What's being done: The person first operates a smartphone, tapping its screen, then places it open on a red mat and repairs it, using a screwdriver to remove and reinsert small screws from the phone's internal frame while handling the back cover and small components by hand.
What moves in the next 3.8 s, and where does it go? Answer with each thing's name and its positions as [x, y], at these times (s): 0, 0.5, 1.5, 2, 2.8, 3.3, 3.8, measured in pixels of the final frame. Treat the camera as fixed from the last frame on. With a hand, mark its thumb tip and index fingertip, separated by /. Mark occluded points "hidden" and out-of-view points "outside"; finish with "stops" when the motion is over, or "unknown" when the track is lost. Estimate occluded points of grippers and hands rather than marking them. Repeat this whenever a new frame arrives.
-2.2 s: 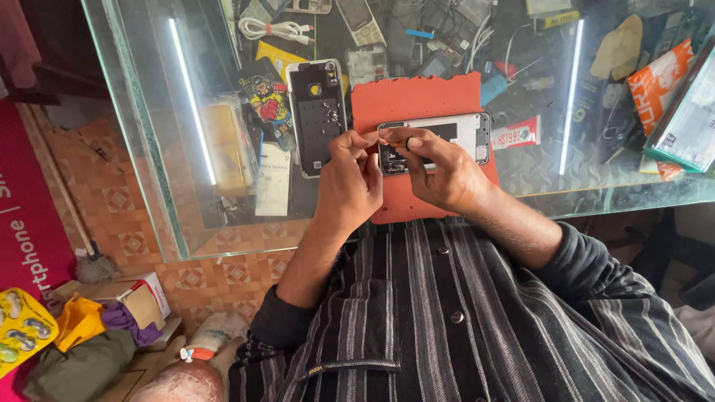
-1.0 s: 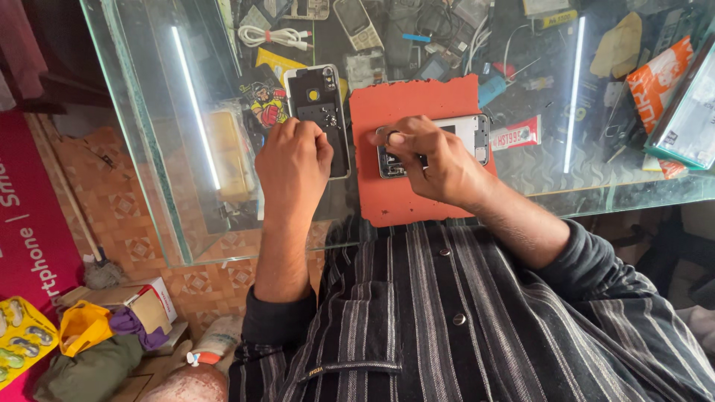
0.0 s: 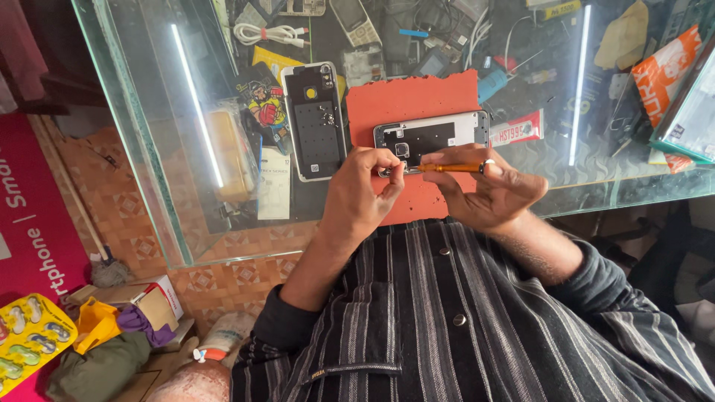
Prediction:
orange precision screwdriver with black cap: [449, 168] [447, 167] [419, 153] [415, 151] [415, 153] [450, 153] [440, 163]
left hand: [403, 169]/[386, 158] [407, 174]/[383, 172] [382, 153]/[375, 146] [316, 104]/[315, 99] [327, 127]/[319, 124] [388, 163]/[364, 153] [397, 167]/[367, 155]
right hand: [433, 172]/[494, 167] [433, 175]/[492, 168] [416, 171]/[447, 157] [410, 169]/[427, 154] [414, 164]/[424, 146] [432, 158]/[493, 143] [424, 169]/[476, 165]

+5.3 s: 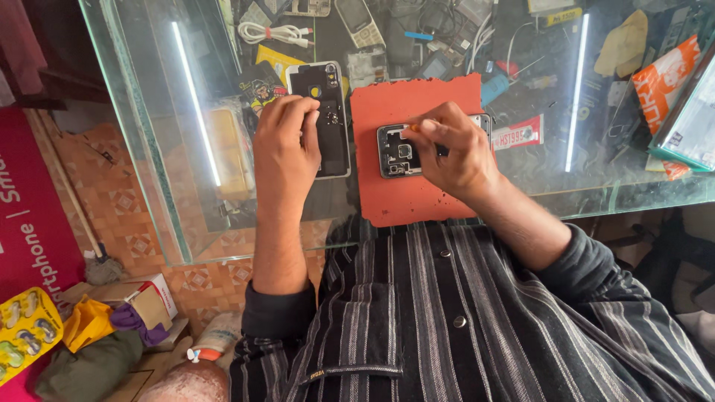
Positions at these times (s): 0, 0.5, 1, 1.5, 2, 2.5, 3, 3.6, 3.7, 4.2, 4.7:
orange precision screwdriver with black cap: [412, 130] [418, 125] [418, 123] [425, 118] [434, 153] [428, 155] [395, 131] stops
left hand: [313, 108]/[312, 102] [323, 108]/[321, 109] [323, 101]/[320, 96] [348, 138]/[336, 131] [387, 163]/[354, 160] [388, 163]/[355, 156] [370, 144]/[353, 126] [373, 148]/[358, 129] [374, 146]/[357, 130] [316, 119]/[318, 109] [324, 123]/[320, 122]
right hand: [408, 129]/[430, 112] [405, 124]/[431, 106] [412, 127]/[431, 107] [412, 124]/[445, 102] [414, 161]/[473, 150] [410, 160]/[469, 156] [402, 132]/[405, 118] [404, 132]/[402, 117] [400, 134]/[405, 123] [384, 147]/[397, 123] [382, 152]/[401, 126]

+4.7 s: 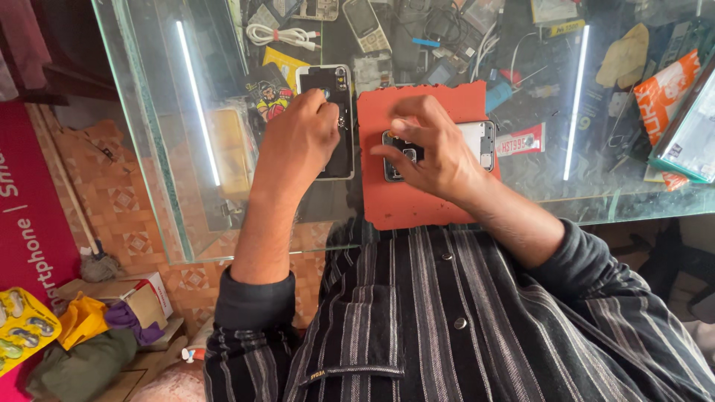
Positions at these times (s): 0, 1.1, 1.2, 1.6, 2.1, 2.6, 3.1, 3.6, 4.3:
orange precision screwdriver with black cap: [397, 131] [395, 131] [400, 126] [430, 169] [425, 172] [402, 164] [401, 156] [396, 159] [394, 162]
left hand: [328, 126]/[325, 124] [372, 176]/[333, 165] [376, 177]/[338, 167] [389, 178]/[352, 170] [388, 177]/[349, 169] [378, 167]/[354, 158] [379, 170]/[355, 160] [391, 183]/[367, 145] [329, 163]/[324, 150]
right hand: [386, 156]/[407, 131] [400, 138]/[404, 121] [405, 137]/[402, 125] [417, 177]/[469, 161] [410, 180]/[456, 161] [407, 167]/[412, 156] [390, 163]/[415, 136] [383, 166]/[397, 142] [386, 167]/[397, 155]

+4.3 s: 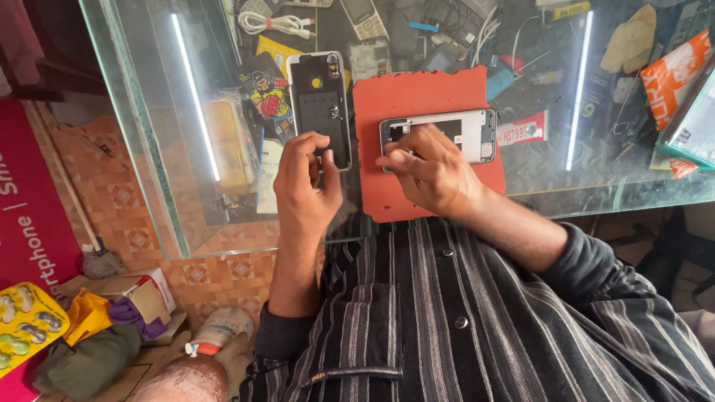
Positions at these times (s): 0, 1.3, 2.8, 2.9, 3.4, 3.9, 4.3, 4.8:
orange precision screwdriver with black cap: [392, 153] [391, 149] [591, 90] [581, 88] [582, 90] [556, 101] [573, 92] [467, 160]
left hand: [326, 155]/[320, 142] [388, 173]/[381, 149] [326, 121]/[321, 107] [335, 120]/[328, 110] [335, 114]/[333, 116] [327, 125]/[318, 123] [333, 134]/[321, 113] [396, 178]/[390, 162]
right hand: [384, 158]/[395, 145] [398, 168]/[396, 149] [575, 86]/[590, 89] [569, 90]/[583, 74] [568, 91]/[579, 110] [553, 115]/[549, 97] [554, 102]/[548, 89] [449, 166]/[515, 148]

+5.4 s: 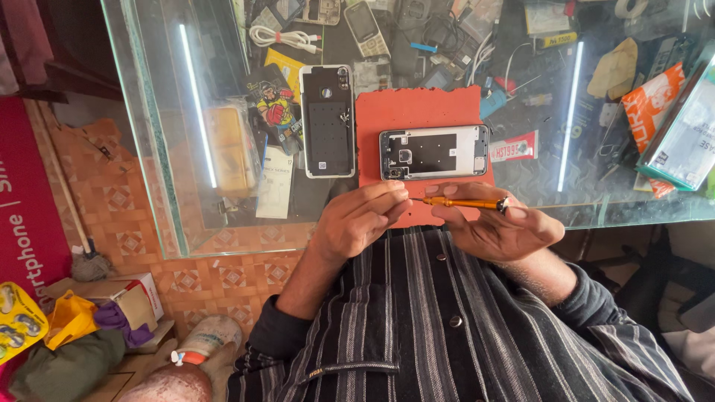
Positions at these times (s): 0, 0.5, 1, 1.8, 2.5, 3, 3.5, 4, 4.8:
orange precision screwdriver with black cap: [464, 203] [459, 205] [444, 202] [443, 201] [399, 147] [404, 157] [408, 158] [405, 173] [397, 178]
left hand: [411, 203]/[378, 212] [408, 203]/[372, 213] [403, 197]/[374, 201] [400, 197]/[360, 208] [361, 166]/[368, 153] [362, 181]/[369, 174] [366, 185]/[373, 176] [364, 199]/[370, 191] [371, 199]/[367, 187]
right hand: [445, 208]/[498, 207] [440, 210]/[485, 202] [433, 202]/[473, 205] [430, 202]/[475, 201] [405, 154]/[410, 145] [407, 163]/[419, 155] [411, 162]/[425, 156] [405, 180]/[416, 171] [394, 185]/[404, 175]

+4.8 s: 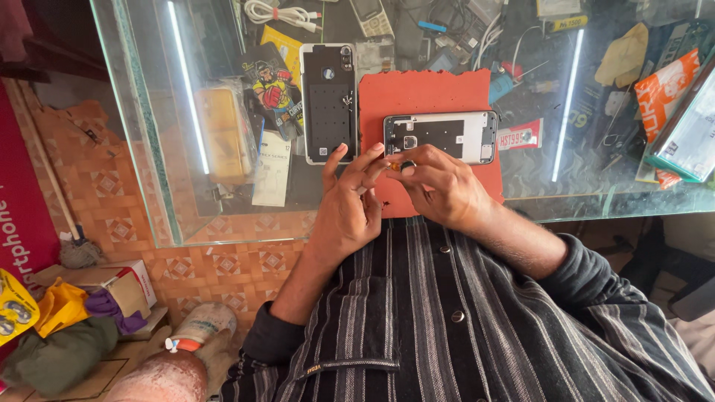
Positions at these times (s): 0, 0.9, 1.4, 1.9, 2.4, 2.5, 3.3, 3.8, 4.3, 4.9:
orange precision screwdriver with black cap: [400, 166] [389, 172] [396, 169] [398, 168] [398, 167] [401, 159] [441, 160] [421, 159] [413, 146] [411, 150]
left hand: [372, 187]/[369, 176] [341, 114]/[342, 105] [345, 114]/[345, 114] [345, 129]/[339, 124] [364, 159]/[335, 143] [367, 167]/[339, 153] [395, 174]/[358, 162] [392, 162]/[361, 153] [387, 152]/[364, 139] [379, 154]/[365, 140]
right hand: [396, 174]/[408, 164] [394, 183]/[404, 177] [383, 184]/[400, 169] [390, 173]/[402, 169] [399, 172]/[410, 164] [395, 173]/[411, 164] [426, 170]/[481, 158] [413, 167]/[443, 157] [413, 151]/[425, 144] [400, 153]/[424, 143]

